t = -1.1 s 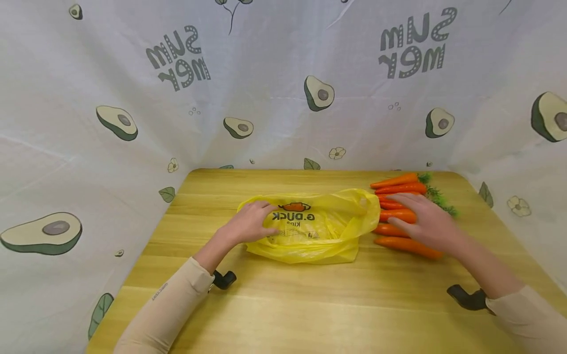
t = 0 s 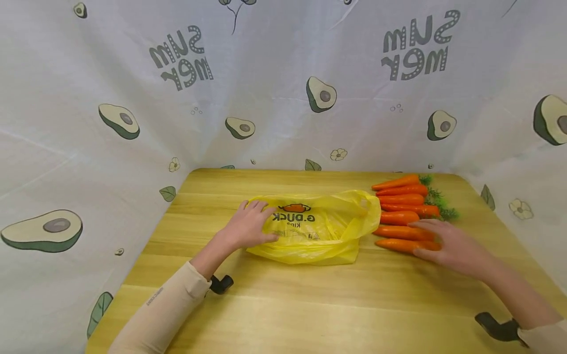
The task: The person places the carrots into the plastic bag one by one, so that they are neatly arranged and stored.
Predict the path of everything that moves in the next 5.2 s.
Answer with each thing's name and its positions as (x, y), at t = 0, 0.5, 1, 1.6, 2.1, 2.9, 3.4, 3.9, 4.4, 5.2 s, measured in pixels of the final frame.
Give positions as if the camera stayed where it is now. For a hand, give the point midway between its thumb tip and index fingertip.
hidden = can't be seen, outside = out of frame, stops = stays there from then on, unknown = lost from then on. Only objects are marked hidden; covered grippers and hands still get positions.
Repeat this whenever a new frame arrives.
orange carrot with green top: (409, 247) (409, 247) (410, 247) (410, 248) (408, 247) (409, 246) (406, 242) (406, 228) (409, 207) (366, 192)
left hand: (288, 224) (284, 229) (284, 231) (284, 236) (287, 235) stops
right hand: (422, 239) (422, 247) (426, 249) (429, 252) (430, 250) (430, 250) (429, 248) (428, 234) (436, 214) (385, 199)

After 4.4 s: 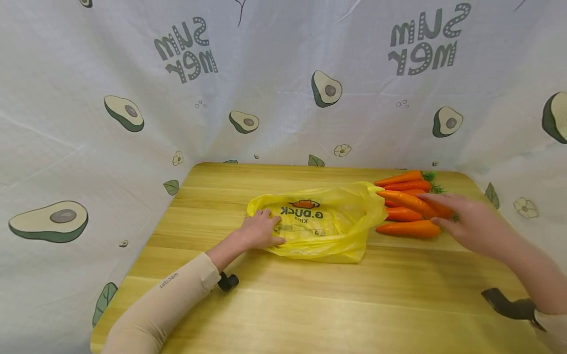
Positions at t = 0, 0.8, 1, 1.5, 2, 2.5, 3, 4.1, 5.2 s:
orange carrot with green top: (414, 204) (372, 189) (361, 188) (330, 188) (312, 197) (309, 203) (310, 204) (311, 198) (313, 196)
left hand: (294, 230) (294, 229) (295, 229) (296, 227) (297, 227) (297, 227) (297, 227) (297, 229) (293, 215)
right hand: (440, 211) (390, 195) (379, 194) (350, 193) (330, 199) (327, 203) (330, 203) (328, 196) (332, 195)

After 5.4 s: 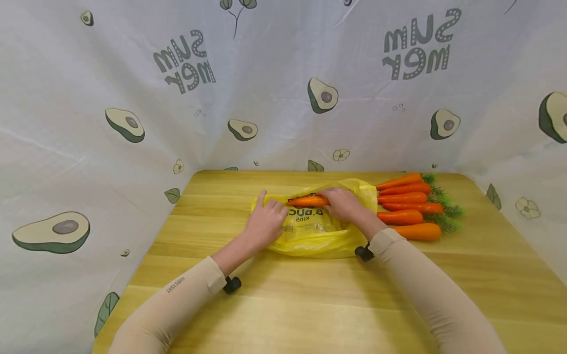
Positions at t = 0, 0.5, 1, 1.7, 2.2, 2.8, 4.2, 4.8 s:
orange carrot with green top: (414, 232) (414, 232) (414, 232) (414, 232) (414, 232) (414, 232) (414, 232) (401, 235)
left hand: (293, 217) (297, 227) stops
right hand: (331, 200) (331, 200) (331, 200) (336, 191) (360, 195) (377, 193) (421, 228) (427, 235)

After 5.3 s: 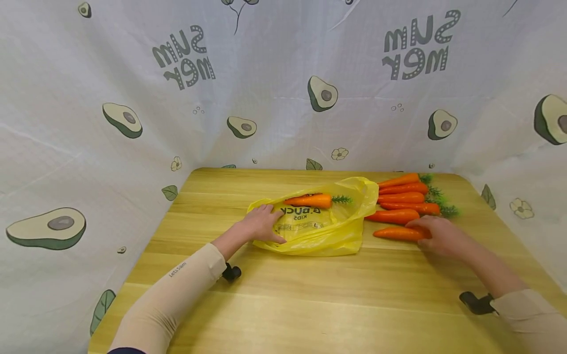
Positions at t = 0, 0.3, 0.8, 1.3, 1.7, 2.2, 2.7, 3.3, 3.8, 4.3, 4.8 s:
orange carrot with green top: (402, 234) (402, 234) (403, 233) (401, 230) (397, 225) (391, 217) (385, 208) (365, 201) (347, 198) (322, 195) (297, 188)
right hand: (425, 237) (425, 237) (425, 236) (423, 233) (419, 229) (413, 221) (406, 212) (383, 207) (365, 202) (341, 198) (315, 191)

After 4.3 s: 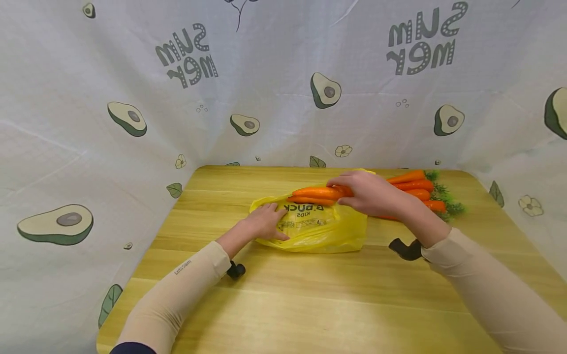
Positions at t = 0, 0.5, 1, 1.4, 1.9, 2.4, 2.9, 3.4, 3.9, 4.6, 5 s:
orange carrot with green top: (323, 193) (298, 185) (296, 190) (311, 200) (314, 206) stops
right hand: (343, 196) (317, 189) (313, 193) (329, 202) (332, 207) (330, 209) (334, 203) (359, 198) (360, 207) (351, 200) (346, 202)

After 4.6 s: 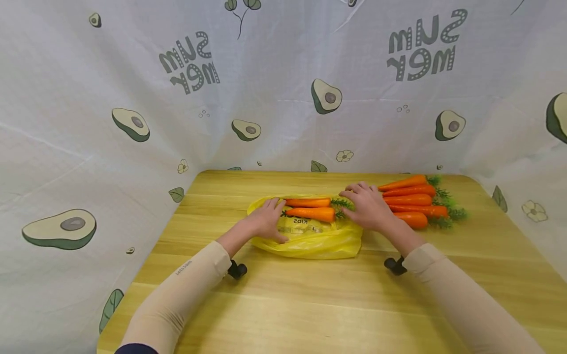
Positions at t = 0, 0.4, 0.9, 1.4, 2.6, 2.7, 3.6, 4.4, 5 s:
dark orange carrot with green top: (408, 219) (408, 219) (408, 219) (408, 219) (408, 219) (408, 219) (408, 219) (403, 235) (405, 233)
right hand: (352, 204) (347, 207) (354, 208) (353, 214) (350, 208) (350, 207) (388, 214) (423, 235) (430, 238)

